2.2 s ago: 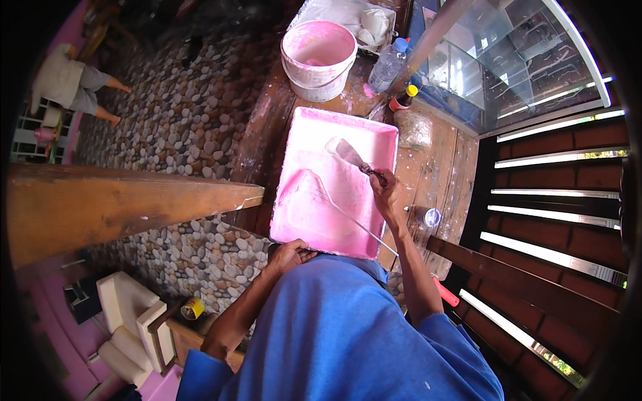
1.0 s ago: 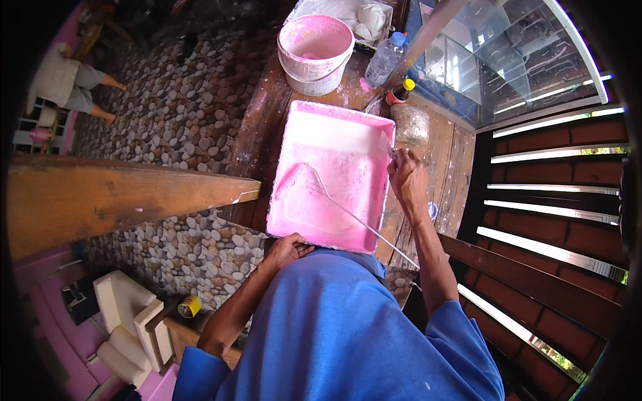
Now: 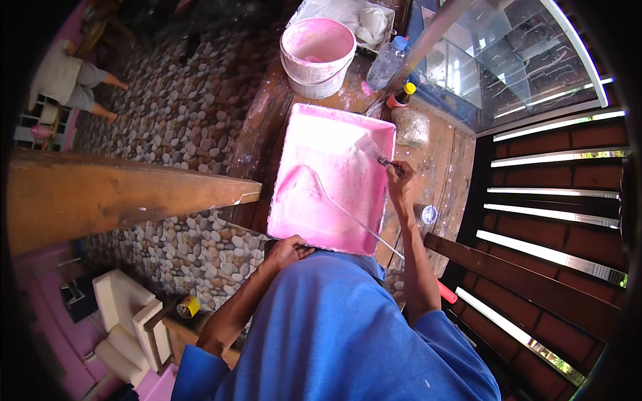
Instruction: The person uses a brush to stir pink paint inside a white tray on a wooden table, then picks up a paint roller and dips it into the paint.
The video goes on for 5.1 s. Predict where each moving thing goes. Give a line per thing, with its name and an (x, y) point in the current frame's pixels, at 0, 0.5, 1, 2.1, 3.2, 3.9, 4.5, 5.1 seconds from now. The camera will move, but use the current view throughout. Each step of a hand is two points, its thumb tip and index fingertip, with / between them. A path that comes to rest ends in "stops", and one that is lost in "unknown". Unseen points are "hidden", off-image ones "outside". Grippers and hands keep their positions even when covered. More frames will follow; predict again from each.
metal putty knife with dark handle: (379, 156) (361, 154) (362, 158) (351, 146) (335, 140) (323, 123) (342, 138) (368, 158)
right hand: (388, 164)/(388, 163) (374, 166)/(376, 165) (370, 169)/(373, 167) (365, 158)/(366, 158) (348, 147)/(351, 143) (331, 125)/(338, 126) (352, 139)/(357, 141) (381, 170)/(382, 170)

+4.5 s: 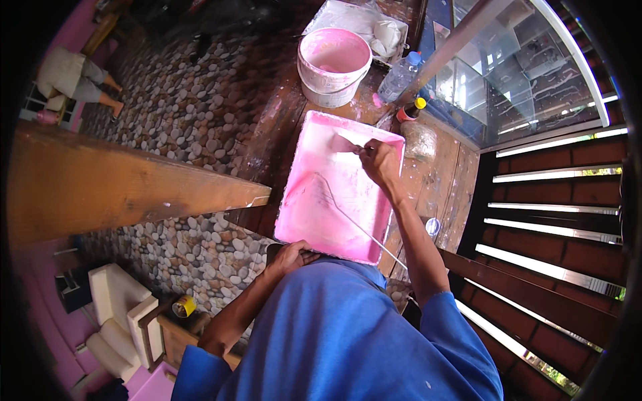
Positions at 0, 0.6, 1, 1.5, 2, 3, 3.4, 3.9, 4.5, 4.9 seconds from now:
metal putty knife with dark handle: (353, 148) (376, 169) (368, 169) (386, 173) (377, 173) (388, 172) (402, 164) (381, 150) (362, 167) (364, 165)
right hand: (363, 150)/(367, 152) (388, 181)/(389, 181) (377, 177)/(379, 177) (391, 186)/(394, 185) (389, 187)/(390, 186) (397, 184)/(399, 185) (407, 160)/(410, 161) (388, 157)/(392, 157) (377, 179)/(375, 179) (373, 175)/(373, 176)

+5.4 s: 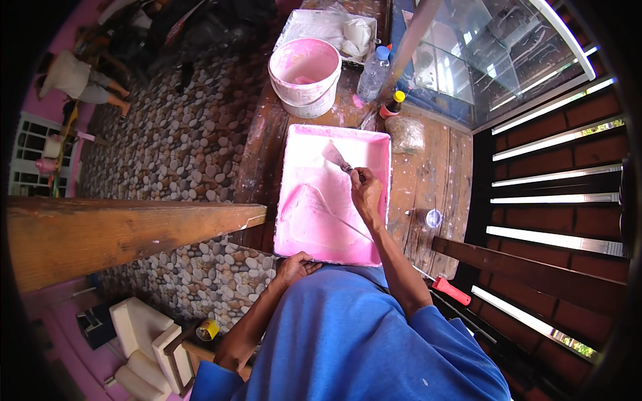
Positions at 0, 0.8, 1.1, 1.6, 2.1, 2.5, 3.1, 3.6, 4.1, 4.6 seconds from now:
metal putty knife with dark handle: (342, 163) (325, 163) (322, 161) (323, 158) (350, 171) (386, 172) (363, 175) (375, 174) (383, 168) (378, 145)
right hand: (355, 171)/(356, 172) (338, 168)/(339, 168) (335, 166)/(335, 165) (338, 163)/(337, 164) (364, 179)/(365, 178) (393, 181)/(396, 178) (382, 184)/(381, 184) (389, 184)/(390, 185) (389, 178)/(393, 175) (386, 148)/(391, 145)

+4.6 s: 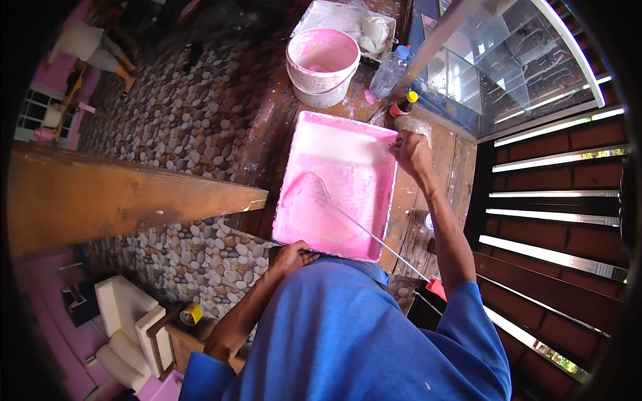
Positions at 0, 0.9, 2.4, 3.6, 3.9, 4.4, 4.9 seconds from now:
metal putty knife with dark handle: (387, 141) (370, 165) (383, 177) (390, 183) (391, 179) (393, 177) (389, 173)
right hand: (395, 145)/(400, 143) (377, 177)/(380, 175) (389, 191)/(392, 188) (399, 196)/(402, 190) (400, 196)/(404, 190) (397, 191)/(401, 186) (391, 186)/(393, 183)

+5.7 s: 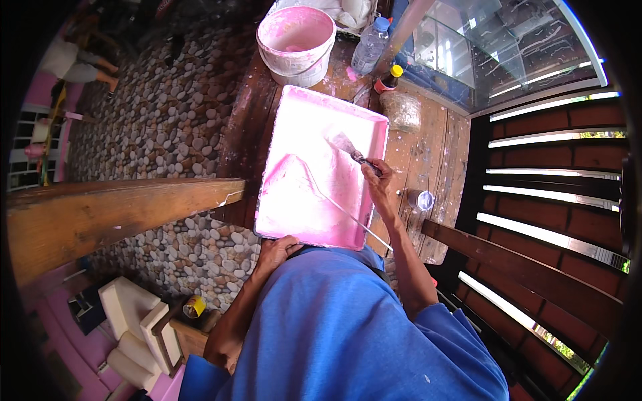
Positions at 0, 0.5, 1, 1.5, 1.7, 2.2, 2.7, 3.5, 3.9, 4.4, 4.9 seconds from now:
metal putty knife with dark handle: (354, 152) (326, 142) (370, 147) (379, 157) (383, 154) (384, 156) (382, 158) (360, 156) (343, 152) (382, 163) (375, 198)
right hand: (364, 165)/(367, 161) (340, 152)/(341, 150) (380, 164)/(383, 158) (390, 171)/(393, 165) (392, 171)/(395, 164) (393, 172)/(396, 164) (388, 171)/(390, 165) (363, 166)/(366, 164) (355, 166)/(358, 162) (389, 182)/(393, 176) (384, 213)/(384, 211)

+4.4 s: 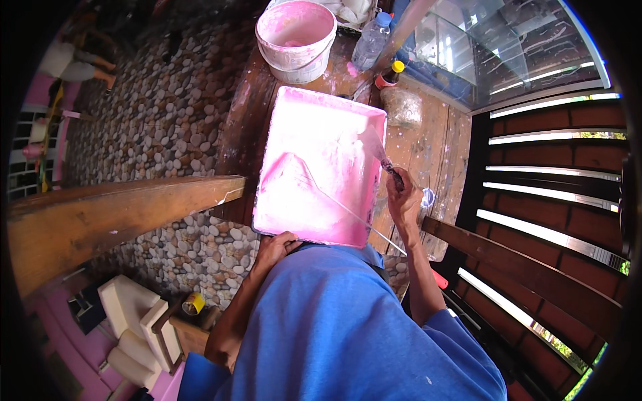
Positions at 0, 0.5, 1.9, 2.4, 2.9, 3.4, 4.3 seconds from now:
metal putty knife with dark handle: (383, 159) (376, 195) (321, 135) (310, 128) (334, 136) (350, 147) (361, 173)
right hand: (391, 179)/(395, 173) (385, 210)/(385, 208) (328, 142)/(331, 140) (319, 138)/(321, 132) (344, 157)/(345, 147) (360, 170)/(362, 158) (373, 188)/(371, 188)

